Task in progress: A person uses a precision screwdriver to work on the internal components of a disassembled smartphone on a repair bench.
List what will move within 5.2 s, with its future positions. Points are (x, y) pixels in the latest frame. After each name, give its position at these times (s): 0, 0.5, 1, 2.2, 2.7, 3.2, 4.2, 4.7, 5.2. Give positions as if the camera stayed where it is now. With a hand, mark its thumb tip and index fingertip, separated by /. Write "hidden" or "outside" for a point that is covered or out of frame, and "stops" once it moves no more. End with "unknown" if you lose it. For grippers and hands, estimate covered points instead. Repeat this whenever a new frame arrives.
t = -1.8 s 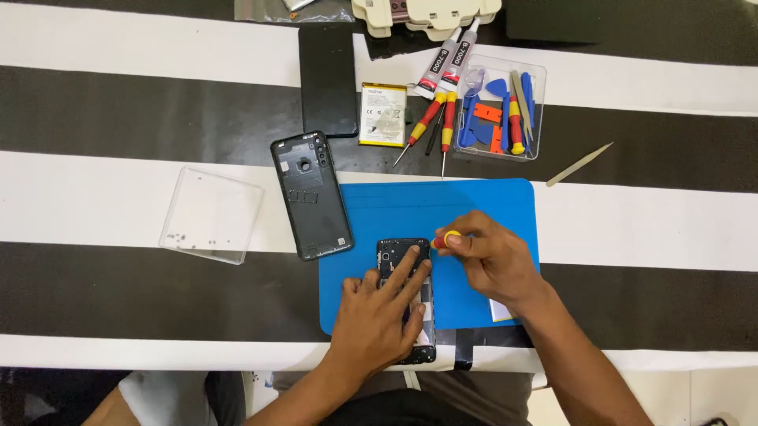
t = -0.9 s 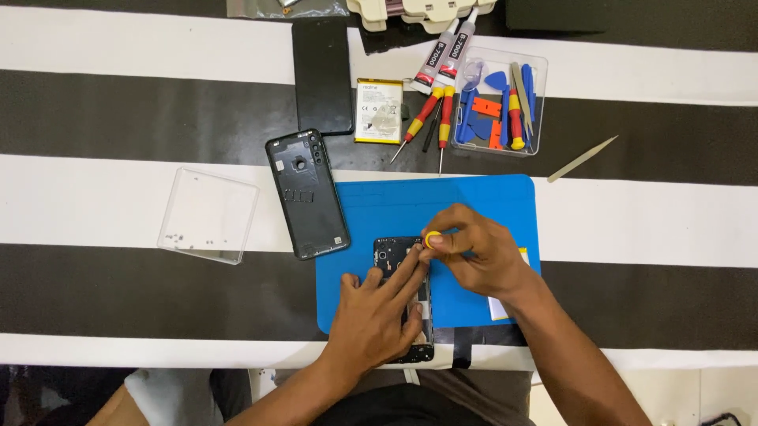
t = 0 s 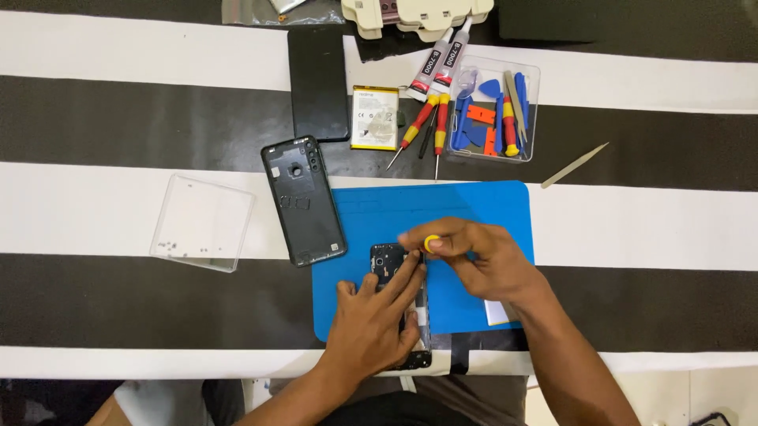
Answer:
red and yellow precision screwdriver: (430, 244) (434, 246) (434, 239) (438, 244) (437, 244) (438, 239) (447, 238) (422, 254) (470, 262)
right hand: (437, 250)/(429, 247) (435, 249)/(438, 253) (434, 244)/(442, 245) (444, 241)/(446, 248) (436, 242)/(441, 251) (437, 241)/(440, 241) (443, 243)/(445, 242) (443, 250)/(422, 259) (470, 264)/(470, 259)

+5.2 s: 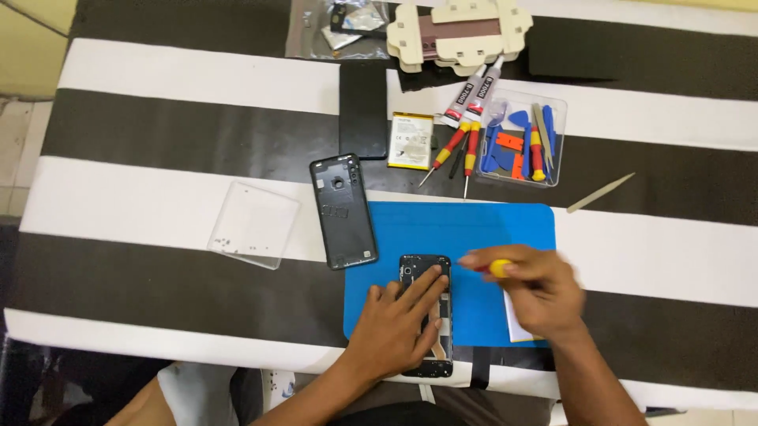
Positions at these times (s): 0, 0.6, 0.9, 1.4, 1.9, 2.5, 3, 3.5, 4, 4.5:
red and yellow precision screwdriver: (495, 270) (499, 266) (502, 263) (527, 336) (540, 351) (538, 348) (536, 356) (530, 338) (522, 303) (490, 276)
left hand: (440, 319)/(444, 276) (262, 249)/(259, 252) (262, 249)/(258, 254) (446, 302)/(446, 311) (450, 308)/(449, 317) (449, 311)/(450, 318) (452, 311)/(451, 321) (439, 306)/(444, 307) (413, 318)/(434, 297) (431, 320)/(443, 292)
right hand: (495, 274)/(495, 265) (504, 277)/(517, 266) (507, 276)/(520, 261) (578, 357)/(556, 344) (622, 371)/(564, 347) (538, 363)/(634, 375) (598, 373)/(553, 349) (601, 348)/(548, 325) (528, 316)/(563, 298) (489, 288)/(514, 274)

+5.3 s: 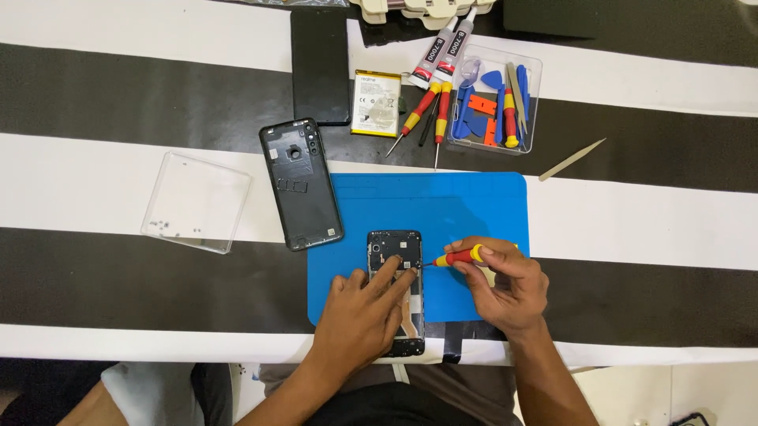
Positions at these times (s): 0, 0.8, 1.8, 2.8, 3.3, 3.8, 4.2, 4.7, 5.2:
right hand: (456, 268)/(479, 252) (455, 275)/(473, 260) (464, 254)/(490, 239) (468, 272)/(490, 257) (469, 277)/(489, 263) (475, 275)/(488, 261) (474, 273)/(495, 267) stops

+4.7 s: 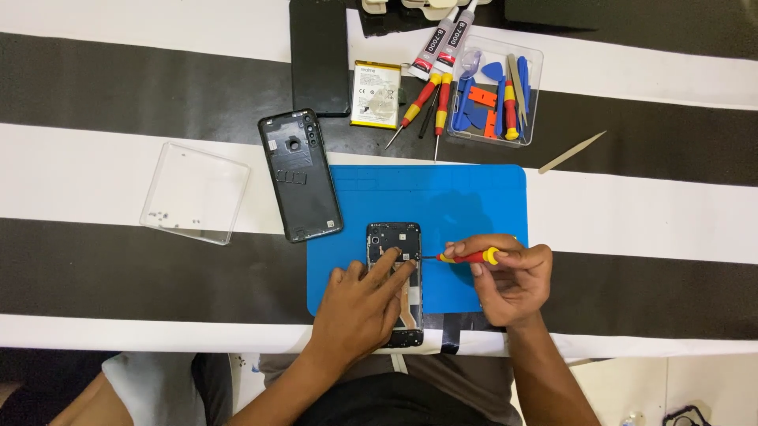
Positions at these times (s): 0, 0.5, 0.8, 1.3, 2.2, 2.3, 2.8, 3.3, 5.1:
red and yellow precision screwdriver: (468, 257) (468, 258) (466, 257) (459, 262) (444, 268) (444, 265) (442, 272) (439, 265) (421, 255)
right hand: (476, 264)/(498, 260) (476, 265)/(498, 261) (475, 265)/(497, 260) (463, 271)/(480, 258) (455, 275)/(455, 282) (439, 280)/(455, 272) (452, 271)/(443, 279) (434, 283)/(448, 270) (435, 265)/(424, 256)

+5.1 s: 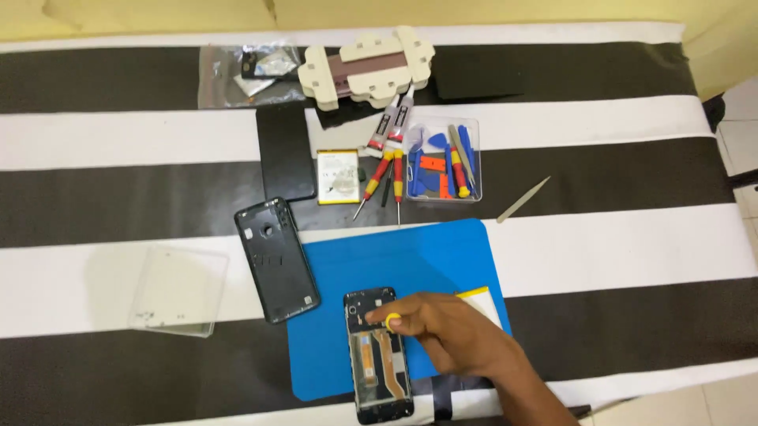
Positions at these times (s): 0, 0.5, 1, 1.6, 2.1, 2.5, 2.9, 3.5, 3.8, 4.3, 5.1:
red and yellow precision screwdriver: (392, 321) (395, 309) (409, 307) (405, 322) (411, 312) (405, 329) (415, 337) (409, 322) (407, 329) (418, 317) (462, 289)
right hand: (410, 328)/(391, 323) (413, 324)/(398, 318) (413, 314)/(417, 322) (408, 326)/(407, 330) (421, 310)/(412, 321) (410, 335)/(414, 341) (418, 336)/(407, 345) (403, 326)/(407, 340) (402, 328)/(412, 343) (413, 316)/(417, 332) (458, 298)/(464, 296)

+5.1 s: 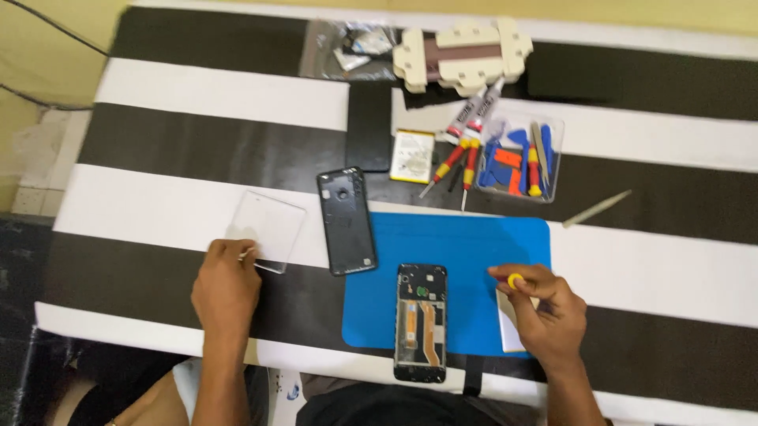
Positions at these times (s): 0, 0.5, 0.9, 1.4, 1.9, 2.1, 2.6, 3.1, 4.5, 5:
red and yellow precision screwdriver: (513, 282) (509, 269) (496, 250) (504, 267) (506, 265) (507, 267) (508, 266) (510, 262) (496, 318) (495, 319)
left hand: (249, 256)/(252, 254) (247, 257)/(253, 262) (252, 259)/(259, 260) (269, 253)/(265, 259) (263, 256)/(256, 261) (267, 255)/(262, 260) (259, 253)/(259, 256) (332, 271)/(323, 248) (420, 294)/(396, 248) (420, 288)/(401, 248)
right hand: (506, 289)/(513, 287) (501, 285)/(514, 268) (493, 264)/(502, 247) (496, 275)/(510, 266) (494, 274)/(515, 260) (495, 275)/(517, 259) (500, 271)/(520, 257) (499, 269)/(525, 250) (470, 320)/(546, 322) (471, 319)/(545, 328)

